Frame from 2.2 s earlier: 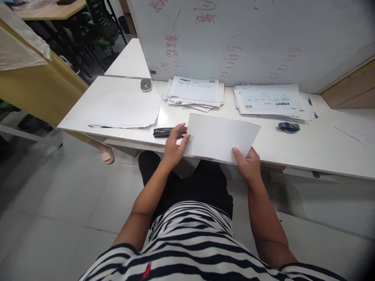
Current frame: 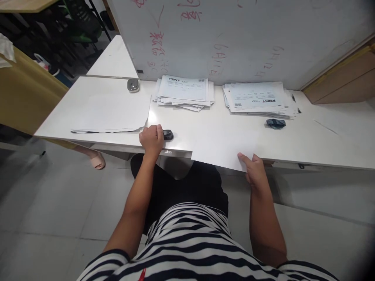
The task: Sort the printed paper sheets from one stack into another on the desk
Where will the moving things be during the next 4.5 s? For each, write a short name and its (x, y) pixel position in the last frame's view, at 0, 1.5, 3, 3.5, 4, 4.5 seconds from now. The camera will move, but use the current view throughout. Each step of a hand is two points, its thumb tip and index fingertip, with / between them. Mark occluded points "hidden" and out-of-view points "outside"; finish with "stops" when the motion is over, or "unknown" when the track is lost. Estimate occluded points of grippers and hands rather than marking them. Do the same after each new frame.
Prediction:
blank white paper sheets: (223, 148) (189, 89) stops
PONY testing report cover sheets: (257, 96) (260, 94) (204, 126) (213, 134) (207, 135) (205, 135)
left hand: (158, 126)/(159, 134) (158, 128)/(159, 135) (164, 143)/(175, 134) (183, 132)/(182, 130) (187, 135)/(185, 131) (186, 139)/(186, 139)
right hand: (239, 153)/(239, 151) (237, 105)/(244, 100) (235, 136)/(231, 136) (234, 137)/(235, 133) (223, 137)/(223, 133) (219, 142)/(220, 138)

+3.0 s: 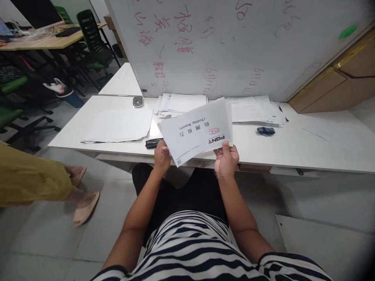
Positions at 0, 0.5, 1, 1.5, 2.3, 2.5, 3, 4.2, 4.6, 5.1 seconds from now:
PONY testing report cover sheets: (196, 132) (205, 139) (200, 140) (199, 141) (191, 160) (189, 160) (189, 158) (209, 151) (207, 152) (196, 126)
left hand: (164, 148)/(174, 141) (181, 139)/(180, 137) (185, 142)/(184, 139) (184, 146)/(184, 146) (166, 137)/(161, 142) (165, 137)/(161, 142) (163, 138)/(162, 142) (163, 137)/(160, 145) stops
right hand: (227, 141)/(224, 142) (226, 143)/(228, 140) (216, 143)/(217, 140) (214, 148)/(215, 145) (208, 161)/(207, 157) (207, 161)/(206, 156) (206, 160)/(206, 157) (227, 156)/(227, 150) (224, 157)/(224, 151) (214, 128)/(213, 125)

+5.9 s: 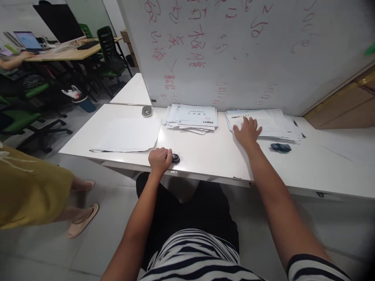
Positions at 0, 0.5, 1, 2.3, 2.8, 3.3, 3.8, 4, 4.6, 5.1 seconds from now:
PONY sheets with dense text: (254, 123) (254, 123) (255, 121) (254, 123) (255, 123) (255, 123) (255, 121) (259, 122) (216, 148) (208, 146)
left hand: (169, 150)/(167, 158) (169, 150)/(166, 158) (169, 150)/(166, 158) (168, 151)/(167, 158) (168, 150)/(167, 158) (169, 150)/(167, 158) (168, 150)/(166, 159) (169, 149)/(167, 156) (191, 163)/(191, 159) (185, 158)/(187, 158)
right hand: (235, 126)/(243, 119) (238, 129)/(244, 124) (246, 127)/(252, 119) (239, 134)/(242, 128) (237, 136)/(243, 128) (240, 132)/(241, 129) (249, 128)/(256, 118) (253, 127)/(251, 121) (238, 164)/(234, 158) (237, 168)/(232, 165)

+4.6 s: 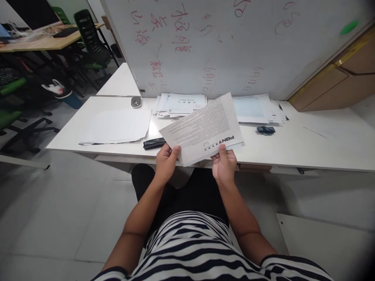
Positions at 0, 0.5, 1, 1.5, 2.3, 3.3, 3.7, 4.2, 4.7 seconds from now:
PONY sheets with dense text: (203, 131) (196, 131) (195, 130) (194, 130) (201, 142) (206, 141) (209, 146) (196, 159) (190, 159)
left hand: (179, 146)/(180, 143) (174, 143)/(177, 144) (173, 144)/(175, 142) (173, 144)/(175, 142) (178, 147)/(177, 144) (184, 146)/(184, 145) (173, 143)/(172, 139) (158, 136)/(157, 145) (157, 136)/(157, 144)
right hand: (223, 144)/(220, 139) (223, 148)/(220, 147) (232, 143)/(229, 150) (228, 143)/(225, 146) (229, 140)/(226, 144) (220, 147)/(222, 142) (227, 153)/(226, 148) (212, 163)/(213, 158) (206, 159)/(205, 156)

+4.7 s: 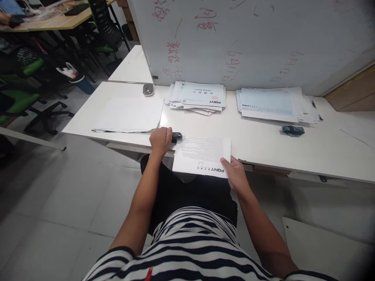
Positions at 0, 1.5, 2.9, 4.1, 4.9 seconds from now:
PONY sheets with dense text: (203, 155) (211, 154) (203, 93) stops
right hand: (221, 158)/(219, 153) (233, 154)/(230, 153) (224, 97)/(232, 83) (256, 108)/(253, 109) (252, 123)/(258, 111)

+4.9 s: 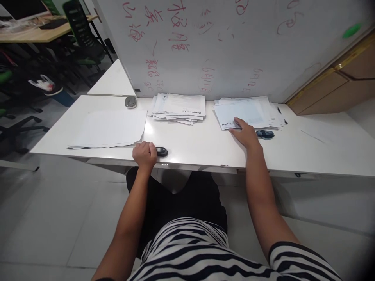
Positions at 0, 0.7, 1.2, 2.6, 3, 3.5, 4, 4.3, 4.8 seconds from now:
white and pale blue sheets: (240, 113) (240, 114) (240, 115) (228, 112) (202, 146) (198, 156) (200, 156) (197, 150) (200, 156)
left hand: (151, 144)/(151, 152) (151, 144)/(152, 152) (151, 144)/(152, 152) (160, 144)/(156, 138) (172, 151)/(166, 144) (175, 158)/(172, 151) (178, 153)/(164, 140) (177, 152)/(158, 136) (180, 154)/(176, 146)
right hand: (231, 130)/(234, 119) (238, 124)/(234, 122) (238, 125)/(235, 122) (241, 128)/(237, 132) (218, 157)/(217, 153) (218, 161)/(218, 156) (217, 152)/(217, 145) (211, 150)/(213, 147) (210, 160)/(210, 151)

